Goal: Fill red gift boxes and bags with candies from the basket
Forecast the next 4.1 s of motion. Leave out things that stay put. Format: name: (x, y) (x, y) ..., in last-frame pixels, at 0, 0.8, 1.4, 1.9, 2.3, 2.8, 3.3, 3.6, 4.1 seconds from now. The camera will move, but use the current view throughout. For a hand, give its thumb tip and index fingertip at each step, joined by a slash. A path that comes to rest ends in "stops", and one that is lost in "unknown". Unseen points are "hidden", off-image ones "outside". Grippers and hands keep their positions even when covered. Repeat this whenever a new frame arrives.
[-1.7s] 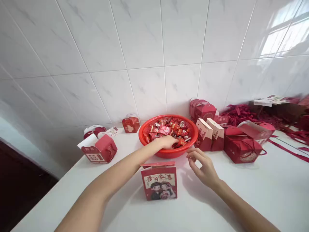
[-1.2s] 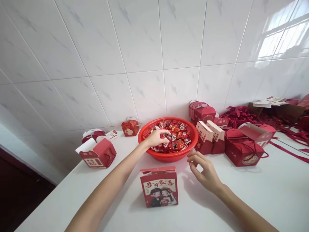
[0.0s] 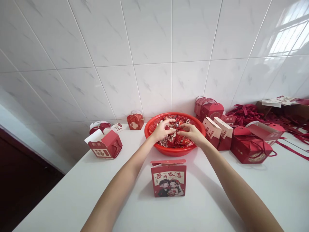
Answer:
red gift bag with cartoon couple: (169, 180) (169, 180) (169, 180) (169, 180) (169, 180) (169, 180) (168, 181) (168, 171) (168, 172)
handful of red wrapped candies: hidden (182, 126) (200, 117) (197, 117) (192, 121) (192, 141) (186, 149) (184, 142) (173, 145)
dark red candy packet: hidden hidden hidden hidden hidden (136, 184) (143, 183) (146, 168) (144, 172)
left hand: (176, 130)/(176, 121) (179, 131)/(178, 125) (174, 128)/(177, 125) (188, 133)/(189, 130) (176, 123)/(181, 118) (163, 172)/(164, 164) (159, 160)/(164, 163) (163, 153)/(164, 150) (166, 162)/(166, 148)
right hand: (176, 132)/(177, 128) (179, 126)/(180, 125) (198, 116)/(199, 117) (194, 116)/(195, 116) (187, 117)/(187, 117) (179, 142)/(176, 132) (176, 153)/(172, 142) (175, 144)/(171, 136) (165, 145)/(163, 137)

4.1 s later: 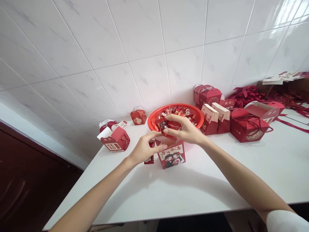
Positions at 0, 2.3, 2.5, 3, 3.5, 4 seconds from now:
red gift bag with cartoon couple: (171, 154) (171, 155) (171, 154) (170, 155) (217, 148) (235, 133)
left hand: (167, 145)/(167, 134) (162, 141)/(166, 135) (163, 147)/(163, 131) (159, 146)/(165, 145) (161, 148)/(168, 150) (162, 151)/(168, 155)
right hand: (164, 130)/(162, 124) (180, 151)/(168, 149) (178, 138)/(173, 134) (172, 143)/(177, 146) (233, 133)/(232, 137) (247, 123)/(245, 126)

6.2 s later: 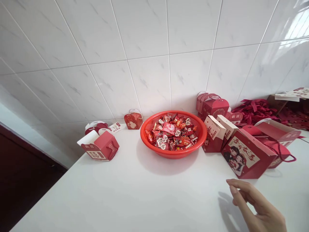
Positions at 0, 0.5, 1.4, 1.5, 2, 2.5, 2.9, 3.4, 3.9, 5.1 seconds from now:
red floral gift bag with gold characters: hidden hidden (163, 174) (162, 173) (170, 180) stops
right hand: (232, 190)/(230, 187) (221, 187)/(219, 185) (171, 187)/(171, 166) (169, 187)/(170, 167) (185, 160)/(184, 155) (178, 128)/(178, 129) (169, 133)/(172, 134) (175, 126)/(179, 127) (185, 123)/(192, 125) (183, 121)/(188, 122)

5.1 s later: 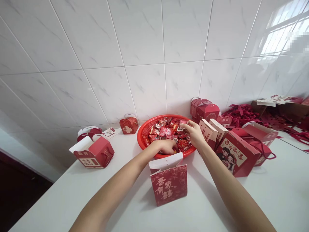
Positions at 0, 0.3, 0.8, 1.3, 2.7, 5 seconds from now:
left hand: (173, 156)/(176, 155) (176, 137)/(175, 133) (175, 131)/(174, 125) (172, 133)/(175, 129) (176, 138)/(174, 138) unknown

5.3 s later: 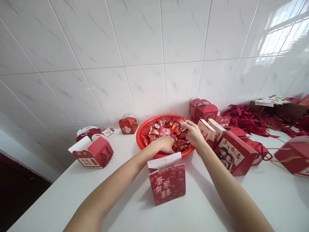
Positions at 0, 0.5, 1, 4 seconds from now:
left hand: (172, 154)/(169, 152) (169, 128)/(172, 123) (170, 124)/(171, 122) unknown

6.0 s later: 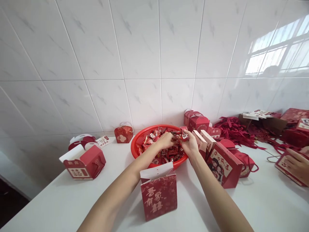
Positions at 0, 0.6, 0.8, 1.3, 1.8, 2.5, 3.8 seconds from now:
red floral gift bag with gold characters: (159, 195) (159, 195) (159, 195) (159, 191) (160, 189) stops
handful of mixed wrapped candies: (183, 135) (192, 129) (187, 133) (170, 149) (161, 157) (157, 163) hidden
dark red candy with white label: hidden (163, 161) (161, 168) hidden hidden hidden hidden
left hand: (176, 144)/(178, 144) (159, 168)/(168, 152) (159, 169)/(168, 162) (153, 172)/(158, 178) (155, 179)/(160, 168) (156, 179)/(158, 169) (154, 182)/(159, 181)
right hand: (182, 130)/(185, 131) (193, 121)/(195, 122) (188, 126)/(190, 126) (165, 144)/(167, 145) (157, 153)/(160, 157) (154, 160)/(154, 164) (167, 174)/(167, 175)

